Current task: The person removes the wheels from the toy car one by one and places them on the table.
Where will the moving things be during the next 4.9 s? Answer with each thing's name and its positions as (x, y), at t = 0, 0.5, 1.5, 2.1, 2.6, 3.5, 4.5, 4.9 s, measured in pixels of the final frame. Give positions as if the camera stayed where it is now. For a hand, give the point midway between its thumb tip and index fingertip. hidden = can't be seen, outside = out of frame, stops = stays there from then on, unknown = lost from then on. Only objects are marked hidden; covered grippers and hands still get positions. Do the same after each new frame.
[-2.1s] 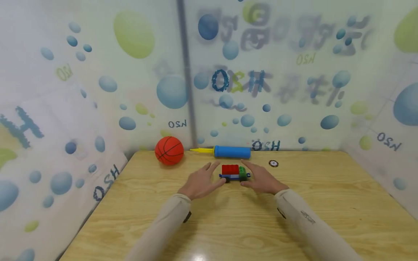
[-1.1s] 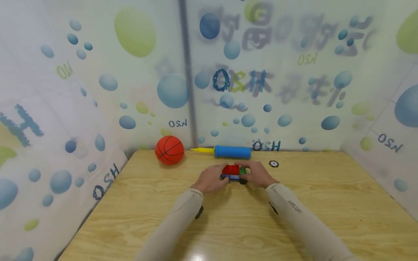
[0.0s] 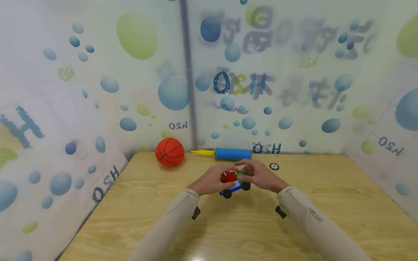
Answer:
toy car of red, green and blue blocks: (233, 182) (233, 183) (226, 182) (226, 182) (226, 181) (226, 179) (220, 177) (217, 174)
black toy wheel: (246, 186) (246, 183) (236, 170) (237, 171) (238, 171) (238, 166) (248, 170) (245, 174)
black toy wheel: (227, 194) (228, 195) (228, 190) (228, 192) (229, 192) (227, 191) (222, 188) (221, 185)
left hand: (234, 178) (235, 176) (226, 168) (228, 171) (229, 171) (224, 167) (219, 164) (216, 161)

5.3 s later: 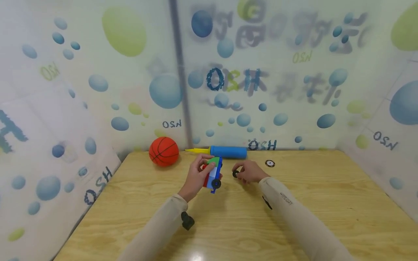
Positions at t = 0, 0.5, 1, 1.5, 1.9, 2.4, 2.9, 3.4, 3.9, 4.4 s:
right hand: (231, 173) (231, 175) (230, 174) (231, 170) (230, 171) (220, 178) (213, 181) (210, 185) (210, 188) (211, 190)

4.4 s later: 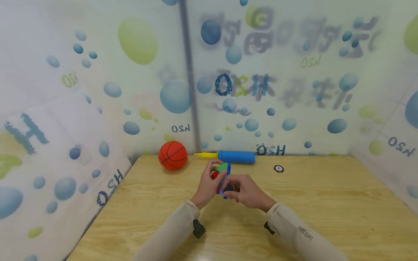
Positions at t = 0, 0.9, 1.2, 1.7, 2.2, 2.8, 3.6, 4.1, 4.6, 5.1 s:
black toy wheel: (229, 188) (232, 187) (235, 184) (248, 183) (256, 181) (255, 181) (253, 179) stops
right hand: (219, 193) (223, 192) (226, 187) (241, 186) (250, 184) (249, 183) stops

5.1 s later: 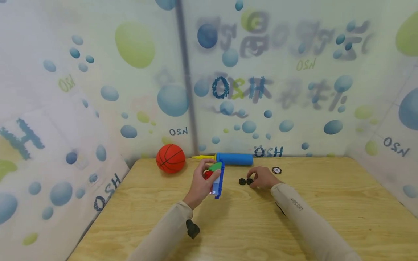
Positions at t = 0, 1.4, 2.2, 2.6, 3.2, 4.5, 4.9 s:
toy car of red, green and blue blocks: (216, 180) (217, 179) (220, 177) (221, 177) (227, 177) (224, 193) (224, 189)
black toy wheel: hidden hidden hidden hidden (219, 185) (220, 209) (223, 204)
left hand: (214, 165) (209, 163) (210, 163) (208, 162) (211, 169) (228, 184) (225, 178)
right hand: (245, 183) (233, 185) (219, 189) (218, 188) (224, 175) (226, 176) (231, 178)

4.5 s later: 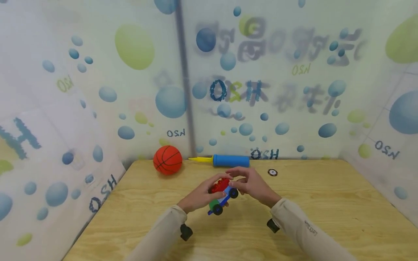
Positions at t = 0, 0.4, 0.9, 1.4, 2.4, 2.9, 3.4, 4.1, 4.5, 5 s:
black toy wheel: (234, 193) (231, 185) (231, 184) (232, 185) (236, 184) (250, 185) (254, 183) stops
left hand: (226, 185) (222, 179) (222, 179) (224, 181) (222, 177) (219, 177) stops
right hand: (224, 177) (228, 179) (224, 184) (223, 186) (228, 186) (241, 187) (246, 185) (250, 185) stops

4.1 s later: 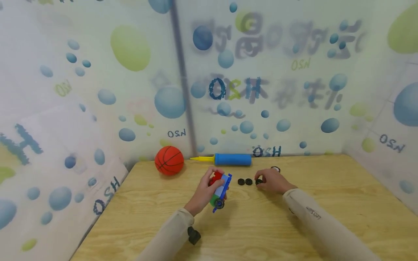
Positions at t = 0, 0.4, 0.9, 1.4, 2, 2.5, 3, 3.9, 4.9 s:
toy car of red, green and blue blocks: (219, 191) (220, 191) (220, 191) (220, 189) (221, 188) (219, 185) (220, 183) (222, 181) (220, 184)
black toy wheel: (219, 204) (219, 203) (219, 203) (220, 202) (221, 200) (221, 197) (223, 195) (226, 194) (229, 192)
right hand: (252, 183) (251, 183) (251, 183) (252, 182) (246, 184) (230, 188) (219, 194) (218, 200) (223, 195)

